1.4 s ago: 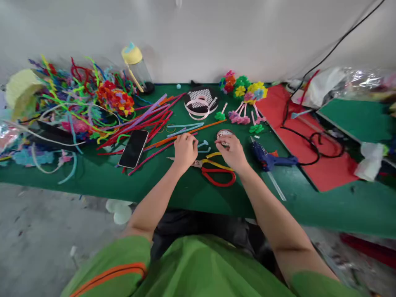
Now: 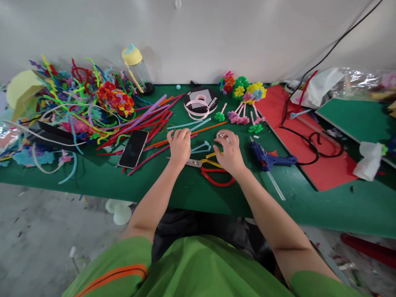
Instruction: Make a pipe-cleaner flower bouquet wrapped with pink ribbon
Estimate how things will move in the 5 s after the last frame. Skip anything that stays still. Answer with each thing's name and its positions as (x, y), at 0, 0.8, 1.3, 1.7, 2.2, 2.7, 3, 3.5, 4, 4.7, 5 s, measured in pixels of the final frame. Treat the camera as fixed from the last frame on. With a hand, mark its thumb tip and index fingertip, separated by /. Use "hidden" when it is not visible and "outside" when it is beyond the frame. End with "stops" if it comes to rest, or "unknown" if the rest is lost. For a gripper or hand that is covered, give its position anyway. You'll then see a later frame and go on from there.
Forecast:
light blue pipe cleaner: (194, 128) (206, 138) (200, 149) (198, 153) (200, 156) (204, 153) (205, 153) (210, 153) stops
light blue pipe cleaner with curled tip: (200, 146) (200, 146) hidden hidden hidden (204, 144) (206, 144) (204, 139) stops
left hand: (186, 137)/(192, 133) (201, 143)/(204, 141) (205, 144)/(207, 146) (205, 144)/(208, 147) (206, 146)/(209, 149) (197, 145)/(201, 143) (199, 144)/(202, 142) (207, 150)/(211, 148) (205, 148)/(210, 146) (209, 147)/(212, 143) (213, 150)/(214, 143)
right hand: (215, 145)/(213, 142) (217, 147)/(210, 135) (215, 148)/(204, 141) (215, 147)/(206, 143) (218, 145)/(213, 150) (217, 146)/(213, 149) (218, 145)/(214, 148) (220, 145)/(214, 147) (218, 143)/(214, 146) (216, 149)/(219, 145) (218, 148)/(221, 146)

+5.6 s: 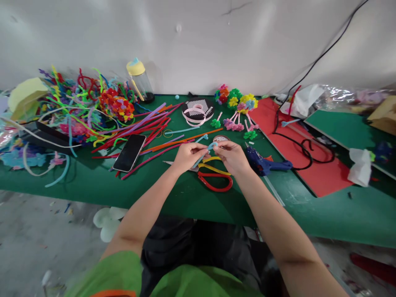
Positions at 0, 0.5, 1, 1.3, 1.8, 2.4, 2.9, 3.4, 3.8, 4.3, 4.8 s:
left hand: (209, 150)/(209, 149) (212, 153)/(207, 158) (204, 150)/(205, 151) (206, 153)/(207, 152) (208, 151)/(205, 157) (203, 149)/(202, 155) (204, 151)/(205, 154) (205, 150)/(205, 157) (210, 152)/(202, 158) (202, 147)/(200, 154) (206, 154)/(206, 157)
right hand: (212, 148)/(217, 146) (213, 148)/(216, 147) (208, 148)/(209, 148) (208, 149)/(210, 150) (209, 151)/(209, 152) (207, 150)/(208, 149) (208, 149)/(209, 150) (210, 150)/(211, 152) stops

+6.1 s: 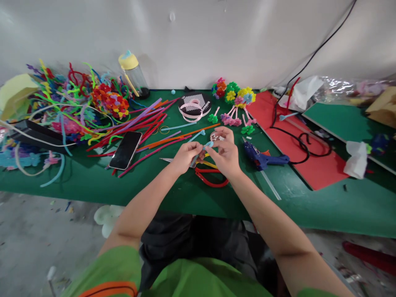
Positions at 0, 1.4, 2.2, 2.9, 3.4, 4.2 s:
left hand: (207, 146)/(200, 153) (201, 145)/(199, 153) (199, 142)/(197, 149) (200, 148)/(201, 151) (201, 145)/(200, 152) (203, 146)/(203, 147)
right hand: (206, 147)/(208, 150) (206, 147)/(207, 147) (205, 143)/(207, 147) (206, 145)/(208, 148) (206, 147)/(207, 149) (204, 148)/(205, 139)

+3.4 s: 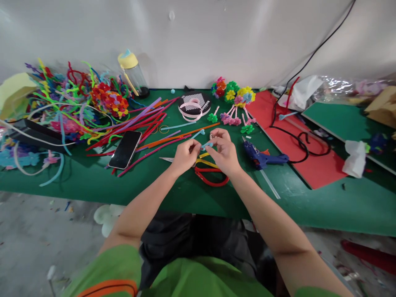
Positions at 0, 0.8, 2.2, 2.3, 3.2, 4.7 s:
light blue pipe cleaner: (206, 145) (203, 152) (203, 159) (204, 165) (200, 165) (197, 164)
right hand: (206, 147)/(207, 148) (203, 148)/(204, 138) (204, 147)/(207, 148) stops

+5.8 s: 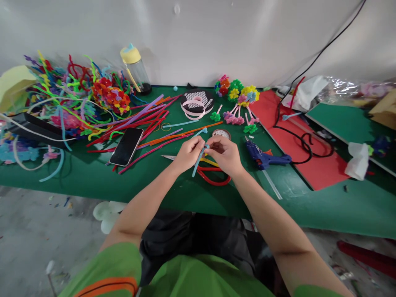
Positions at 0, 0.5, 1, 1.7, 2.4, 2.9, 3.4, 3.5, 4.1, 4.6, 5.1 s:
light blue pipe cleaner: (199, 161) (200, 163) (200, 157) (204, 150) (206, 145) (207, 143) (209, 144) stops
left hand: (207, 140)/(201, 150) (209, 142)/(203, 151) (210, 142)/(205, 152) (210, 144)/(203, 152) (206, 140)/(202, 148) (205, 143)/(204, 147) (205, 145)/(205, 148) (205, 146)/(205, 148) (204, 144)/(204, 143) (205, 144)/(207, 145) (205, 145)/(204, 147)
right hand: (201, 151)/(207, 146) (203, 150)/(208, 148) (207, 145)/(210, 145) (206, 147)/(210, 147) (208, 142)/(210, 145) (208, 145)/(210, 143) (206, 144)/(209, 145) (205, 144)/(209, 146) (205, 146)/(209, 147) (205, 144)/(210, 144) (204, 147)/(209, 147)

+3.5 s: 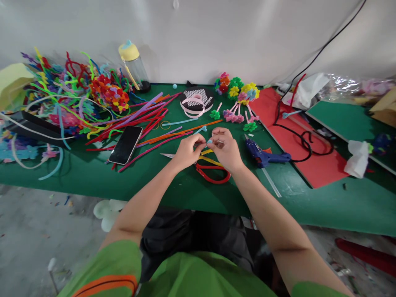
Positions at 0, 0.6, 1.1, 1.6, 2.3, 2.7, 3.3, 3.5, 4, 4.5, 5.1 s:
light blue pipe cleaner: (208, 142) (208, 144) (208, 142) (208, 144) (206, 142) (206, 142) (208, 138) (198, 136) stops
light blue pipe cleaner: (179, 123) (179, 123) (179, 123) (179, 123) (179, 123) (179, 123) (179, 123) (179, 123) (179, 123) (184, 124) (188, 122)
left hand: (204, 144)/(204, 146) (203, 142)/(203, 141) (205, 143)/(206, 143) (204, 143)/(203, 145) (205, 141)/(205, 142) (203, 141)/(205, 143) (201, 139)/(201, 141) (198, 138)/(198, 139) (183, 131)/(182, 128) (186, 132)/(184, 128) (188, 129)/(188, 125)
right hand: (204, 142)/(208, 144) (204, 145)/(209, 145) (204, 142)/(209, 143) (203, 146)/(208, 145) (208, 141)/(210, 143) (209, 139)/(212, 142) (211, 134)/(214, 140) (216, 134)/(217, 134) (214, 137)/(213, 136) (212, 137)/(211, 138) (212, 139)/(208, 140)

